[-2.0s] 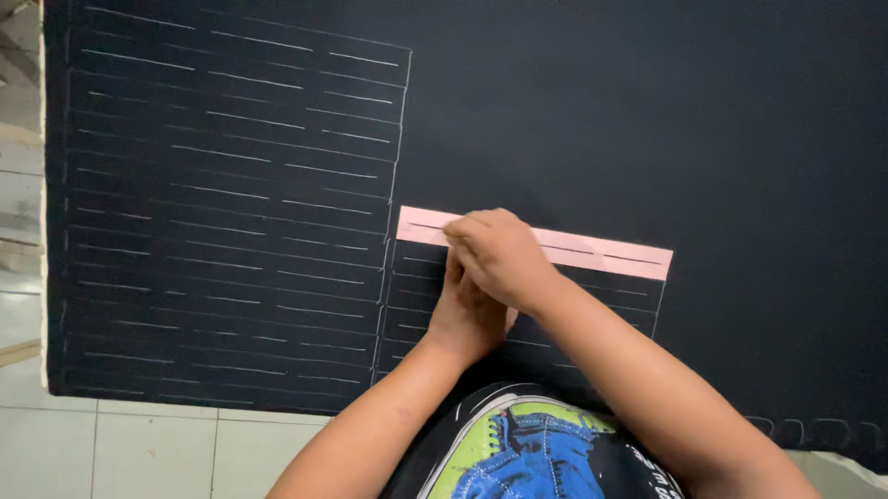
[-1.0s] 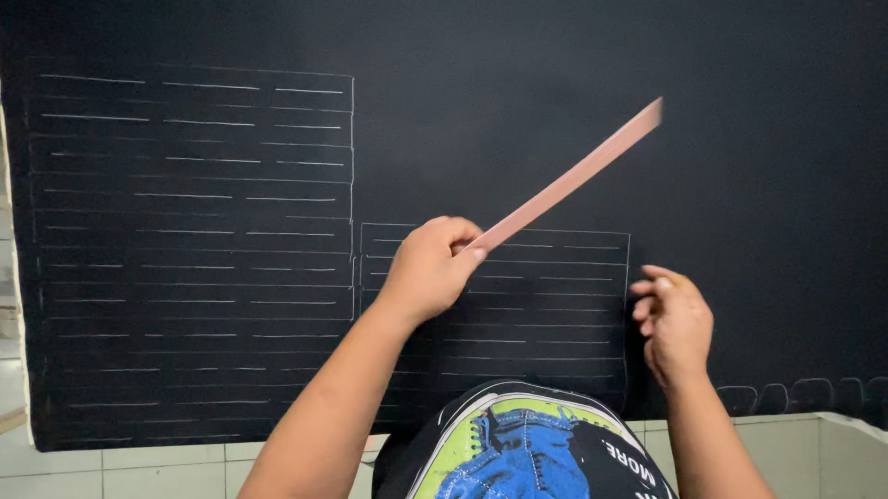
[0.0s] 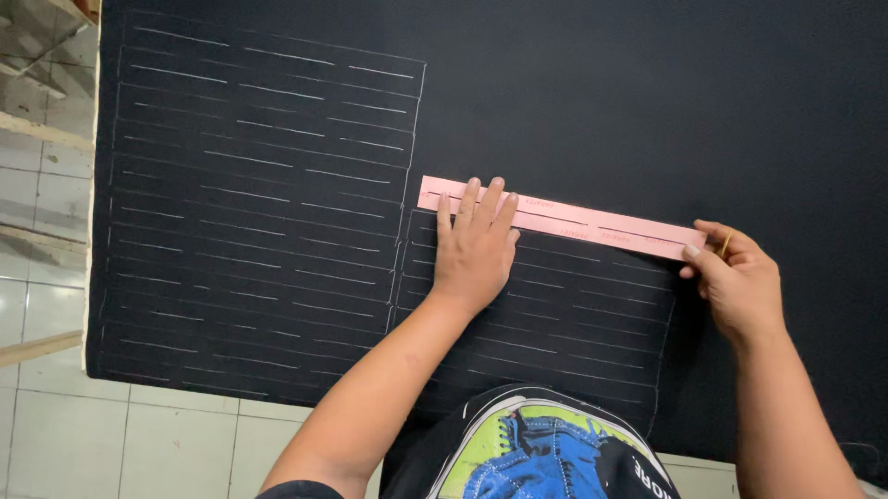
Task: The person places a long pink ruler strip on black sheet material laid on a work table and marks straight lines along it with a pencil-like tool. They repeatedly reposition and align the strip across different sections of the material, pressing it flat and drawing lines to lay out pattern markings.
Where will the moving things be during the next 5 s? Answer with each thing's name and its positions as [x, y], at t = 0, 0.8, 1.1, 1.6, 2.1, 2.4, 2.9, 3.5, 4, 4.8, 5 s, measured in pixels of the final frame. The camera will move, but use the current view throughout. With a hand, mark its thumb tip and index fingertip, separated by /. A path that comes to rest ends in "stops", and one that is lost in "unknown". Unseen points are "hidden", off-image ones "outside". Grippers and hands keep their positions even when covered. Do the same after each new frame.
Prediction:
thin yellow marking pencil: [726, 245] [730, 241] [727, 237] [725, 239] [717, 240] [715, 237] [591, 180] [584, 200] [527, 187] [426, 166] [449, 184]
left hand: [515, 237]/[514, 194] [503, 228]/[497, 192] [503, 228]/[498, 195] [504, 228]/[498, 195] [517, 238]/[529, 210] [523, 245]/[531, 208] [547, 269]/[556, 227] [547, 269]/[553, 226] [543, 268]/[546, 232] [547, 266]/[542, 232] [545, 264]/[544, 224]
right hand: [688, 250]/[696, 225] [689, 232]/[697, 218] [685, 235]/[697, 224] [682, 240]/[692, 228] [674, 238]/[692, 221] [676, 239]/[695, 222] [581, 200]/[588, 186] [564, 220]/[567, 208] [466, 179]/[466, 175] [419, 167]/[420, 166] [448, 185]/[447, 180]

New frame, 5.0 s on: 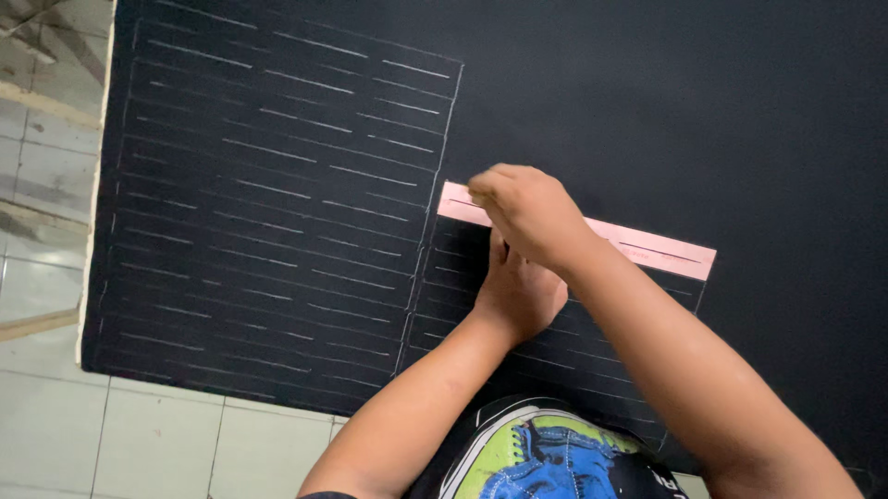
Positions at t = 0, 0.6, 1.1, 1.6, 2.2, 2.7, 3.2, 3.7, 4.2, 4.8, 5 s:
thin yellow marking pencil: [479, 193] [738, 264] [733, 289] [724, 269] [651, 252] [599, 239] [540, 220] [498, 209] [616, 242] [738, 276] [747, 273]
right hand: [478, 193]/[477, 188] [735, 263]/[735, 257] [735, 290]/[735, 284] [715, 271]/[712, 264] [641, 250]/[638, 241] [594, 245]/[597, 238] [540, 223]/[537, 215] [495, 220]/[497, 210] [668, 211]/[662, 191] [702, 270]/[717, 263] [706, 264]/[708, 263]

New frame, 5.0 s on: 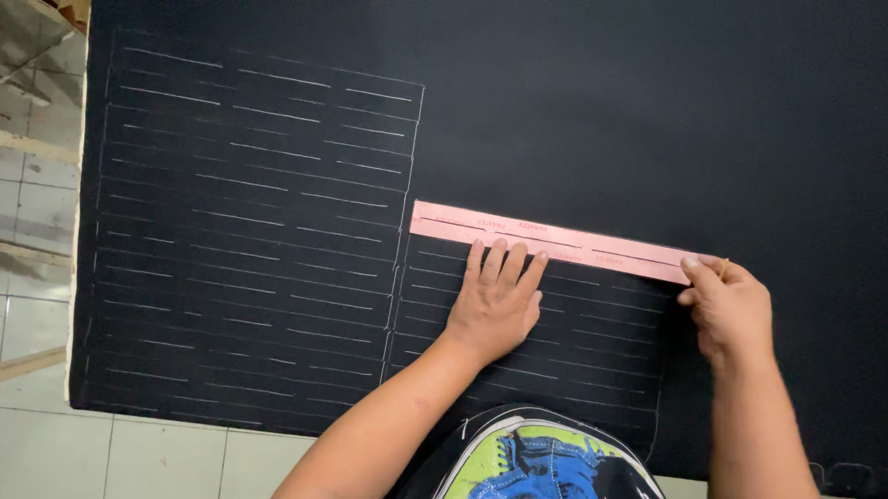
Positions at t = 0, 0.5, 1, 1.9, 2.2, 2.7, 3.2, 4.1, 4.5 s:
pink slotted ruler strip: [554, 244] [563, 210] [560, 210] [555, 212] [553, 212] [553, 212] [554, 213] [550, 209] [558, 209]
thin yellow marking pencil: [724, 268] [729, 240] [726, 233] [729, 233] [727, 232] [720, 234] [720, 234] [601, 178] [426, 183]
left hand: [538, 299]/[541, 254] [530, 233]/[531, 186] [519, 222]/[510, 184] [520, 221]/[510, 185] [520, 223]/[510, 189] [526, 224]/[519, 189] [526, 225]/[517, 191] [550, 256]/[551, 219] [551, 251]/[546, 217]
right hand: [684, 262]/[687, 260] [696, 232]/[688, 236] [693, 224]/[687, 227] [688, 223]/[697, 216] [689, 225]/[699, 217] [686, 226]/[695, 222] [686, 228]/[694, 223] [626, 156]/[616, 160] [422, 179]/[425, 178]

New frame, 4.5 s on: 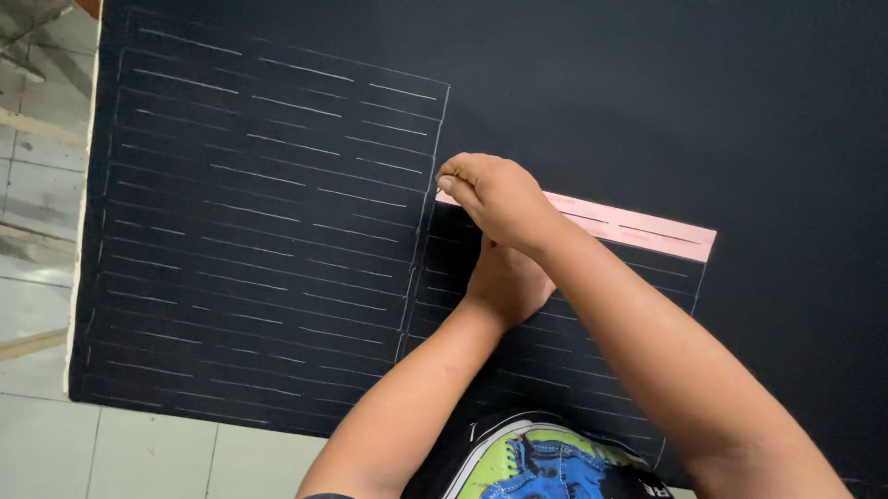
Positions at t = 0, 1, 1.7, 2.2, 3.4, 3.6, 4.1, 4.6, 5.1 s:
pink slotted ruler strip: [574, 215] [569, 215] [567, 218] [569, 219] [574, 219] [576, 219] [573, 218] [567, 220] [599, 194]
thin yellow marking pencil: [444, 183] [651, 217] [733, 271] [731, 256] [537, 195] [491, 192] [535, 206] [736, 254] [789, 234]
left hand: [565, 257]/[562, 222] [564, 263]/[566, 224] [559, 264]/[563, 229] [557, 267]/[564, 229] [556, 266]/[557, 220] [563, 269]/[559, 214] [557, 266]/[558, 229] [557, 269]/[561, 230] [561, 242]/[573, 203]
right hand: [441, 179]/[442, 177] [650, 218]/[648, 212] [730, 265]/[725, 264] [727, 250]/[724, 246] [529, 192]/[530, 192] [487, 193]/[481, 185] [537, 210]/[531, 209] [703, 249]/[710, 244] [737, 224]/[753, 217]

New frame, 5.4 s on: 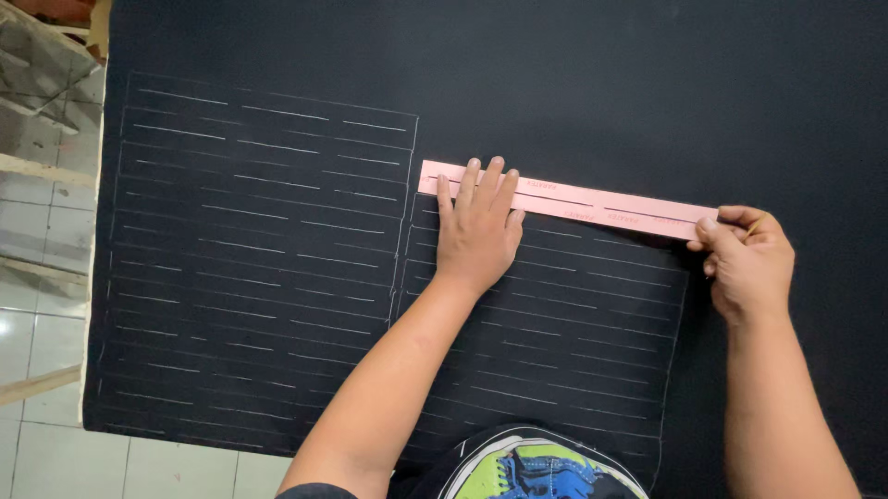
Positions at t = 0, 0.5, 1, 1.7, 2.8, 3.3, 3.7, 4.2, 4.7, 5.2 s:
pink slotted ruler strip: [570, 202] [564, 200] [554, 201] stops
thin yellow marking pencil: [742, 230] [739, 225] [734, 218] [732, 226] [437, 178] [428, 153] [480, 165] [729, 213] [726, 236] [725, 226]
left hand: [520, 216]/[514, 173] [511, 209]/[505, 172] [510, 211]/[505, 176] [530, 233]/[526, 195] [539, 241]/[528, 194] [544, 243]/[535, 206] [542, 246]/[536, 196] [540, 249]/[543, 207] stops
right hand: [707, 219]/[721, 209] [697, 213]/[709, 203] [692, 216]/[702, 210] [697, 233]/[701, 212] [438, 171]/[437, 168] [423, 152]/[424, 153] [482, 170]/[478, 163] [726, 212]/[726, 207] [735, 233]/[727, 230] [723, 220]/[719, 220]

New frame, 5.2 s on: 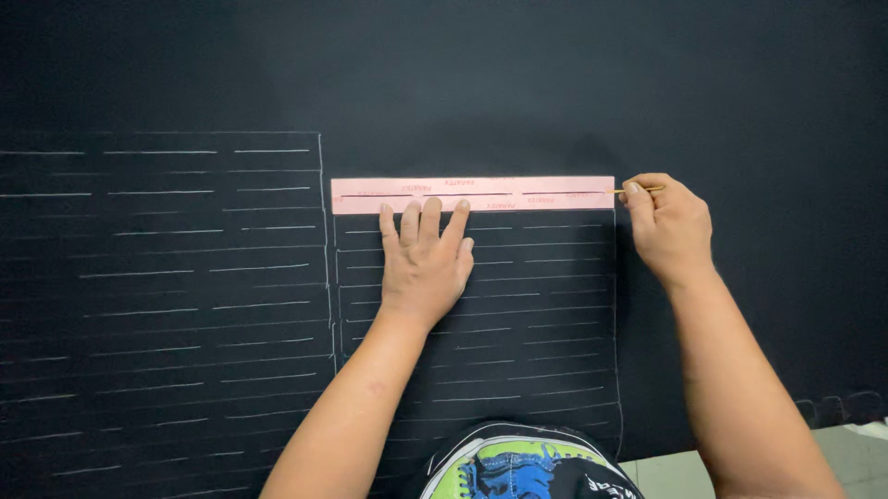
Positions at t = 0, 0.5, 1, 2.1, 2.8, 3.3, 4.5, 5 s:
pink slotted ruler strip: [473, 194] [475, 194] [474, 194] [477, 194] [478, 194] [504, 147] [478, 158] [473, 160]
thin yellow marking pencil: [634, 190] [537, 189] [535, 189] [364, 194] [632, 192] [672, 155] [631, 142] [633, 146]
left hand: [470, 246]/[463, 203] [471, 243]/[463, 202] [473, 243]/[465, 202] [476, 247]/[461, 195] [471, 244]/[463, 204] [469, 226]/[467, 184] [437, 176]/[420, 143] [435, 178]/[419, 144]
right hand: [632, 185]/[628, 185] [546, 176]/[548, 175] [539, 184]/[536, 183] [365, 199]/[364, 198] [613, 195]/[626, 179] [638, 149]/[634, 151] [604, 142]/[601, 143] [598, 147]/[606, 141]

